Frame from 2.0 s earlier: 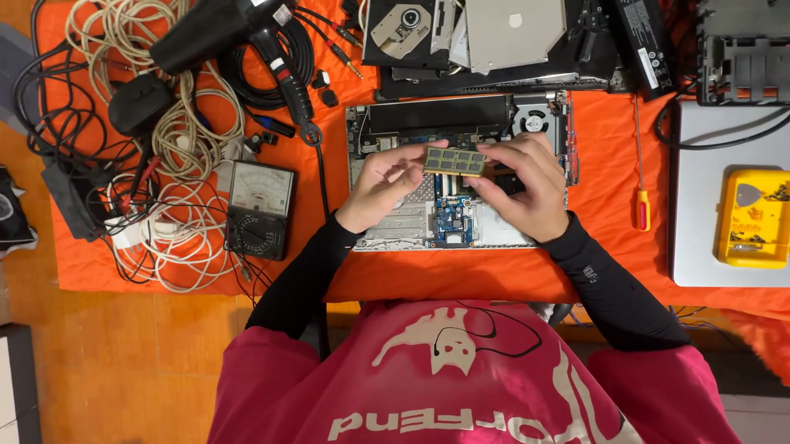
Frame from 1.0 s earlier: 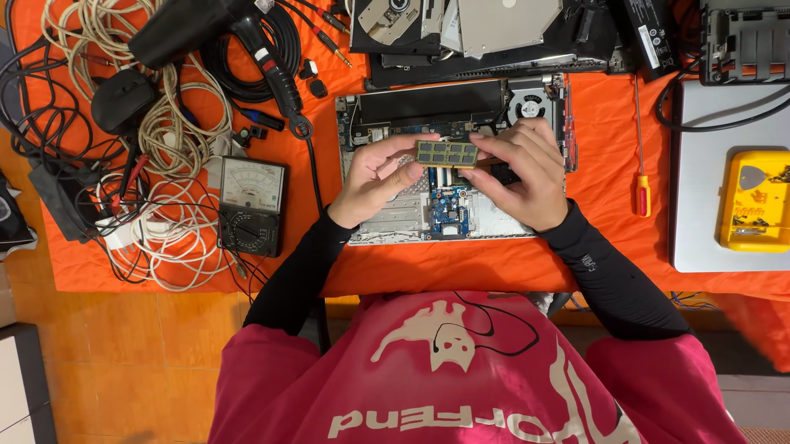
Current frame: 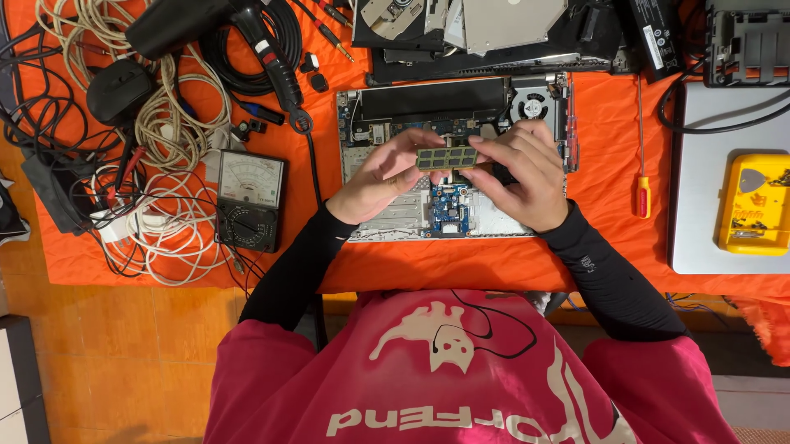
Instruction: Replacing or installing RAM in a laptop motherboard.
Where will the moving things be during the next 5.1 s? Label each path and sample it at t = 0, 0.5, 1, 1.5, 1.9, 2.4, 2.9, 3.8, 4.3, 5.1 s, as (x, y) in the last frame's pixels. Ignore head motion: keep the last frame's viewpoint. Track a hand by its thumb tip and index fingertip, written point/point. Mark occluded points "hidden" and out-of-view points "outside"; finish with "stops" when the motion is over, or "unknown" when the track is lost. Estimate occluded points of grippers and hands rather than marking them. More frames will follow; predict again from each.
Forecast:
green laptop RAM stick: (446, 158) (447, 156) (445, 158) (447, 158) (445, 159) (445, 159) (448, 156) (450, 161) (446, 155) (289, 73)
left hand: (419, 173)/(442, 144) (420, 172)/(445, 142) (420, 175)/(450, 143) (421, 178)/(453, 145) (425, 178)/(453, 148) (420, 176)/(448, 144) (427, 177)/(447, 145) (438, 180)/(437, 168) (435, 168)/(434, 161) (295, 91)/(302, 83)
right hand: (464, 171)/(475, 142) (463, 171)/(476, 141) (463, 174)/(474, 143) (462, 174)/(476, 143) (462, 173)/(475, 144) (463, 174)/(474, 144) (463, 171)/(474, 150) (479, 167)/(482, 170) (469, 170)/(481, 172) (449, 123)/(440, 108)

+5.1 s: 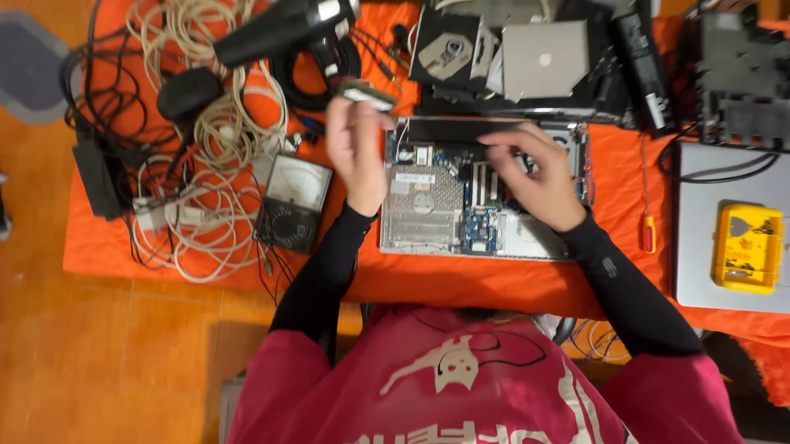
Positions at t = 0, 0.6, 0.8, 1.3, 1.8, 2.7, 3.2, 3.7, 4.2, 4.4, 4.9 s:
green laptop RAM stick: (367, 96) (276, 96) (273, 93) (274, 102) (377, 89) (400, 92) (405, 88) (399, 97) (397, 101) (395, 97) (387, 88)
black hair dryer: (300, 27) (272, 14) (268, 3) outside (589, 90) (565, 126) (577, 129) stops
left hand: (368, 111)/(374, 106) (280, 105)/(287, 99) (274, 105)/(273, 94) (274, 109)/(266, 89) (377, 100)/(379, 87) (400, 106)/(396, 101) (405, 103)/(401, 103) (396, 112)/(391, 112) (397, 112)/(397, 106) (398, 113)/(395, 98) (383, 109)/(381, 92)
right hand: (492, 151)/(484, 139) (291, 65)/(318, 43) (291, 56)/(320, 50) (416, 67)/(433, 31) (534, 152)/(524, 156) (521, 179)/(514, 177) (525, 176)/(522, 191) (529, 173)/(524, 185) (530, 171)/(525, 181) stops

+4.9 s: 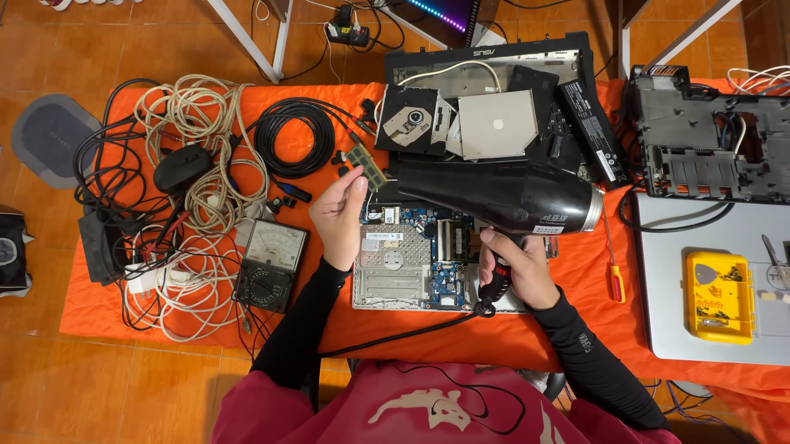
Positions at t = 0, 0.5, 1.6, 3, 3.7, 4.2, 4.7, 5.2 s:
left hand: (361, 184)/(361, 169) (367, 184)/(344, 160) (368, 185)/(361, 173) (365, 188)/(354, 178) (367, 188)/(357, 177) (373, 189)/(364, 180) stops

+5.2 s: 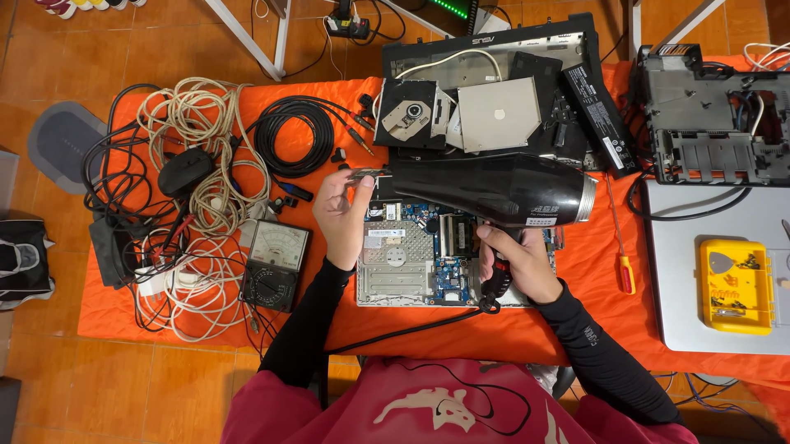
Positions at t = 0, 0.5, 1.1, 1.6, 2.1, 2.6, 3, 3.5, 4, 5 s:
left hand: (368, 183)/(361, 172) (368, 183)/(360, 175) (368, 184)/(360, 177) (368, 184)/(360, 180) (367, 183)/(360, 177) (366, 183)/(358, 180) (369, 184)/(355, 167) (368, 184)/(353, 153) stops

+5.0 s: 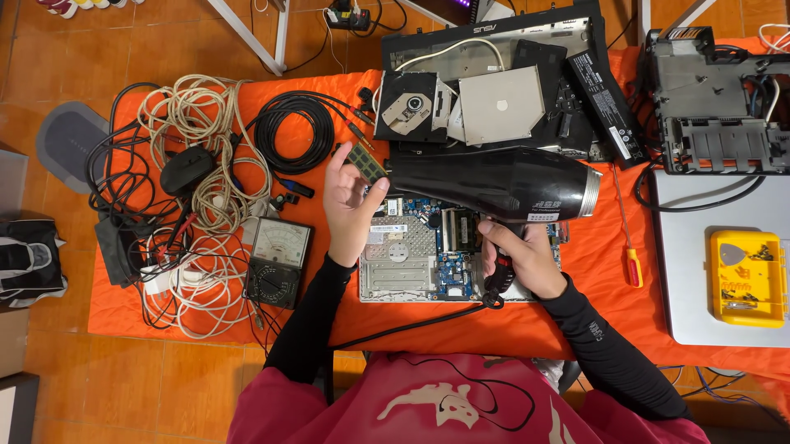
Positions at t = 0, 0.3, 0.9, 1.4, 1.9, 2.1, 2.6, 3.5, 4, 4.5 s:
left hand: (383, 184)/(351, 143) (361, 175)/(361, 150) (333, 173)/(357, 143) (336, 170)/(360, 153) (339, 170)/(363, 150) (347, 173)/(371, 153) (360, 180)/(367, 149) (365, 184)/(376, 156) stops

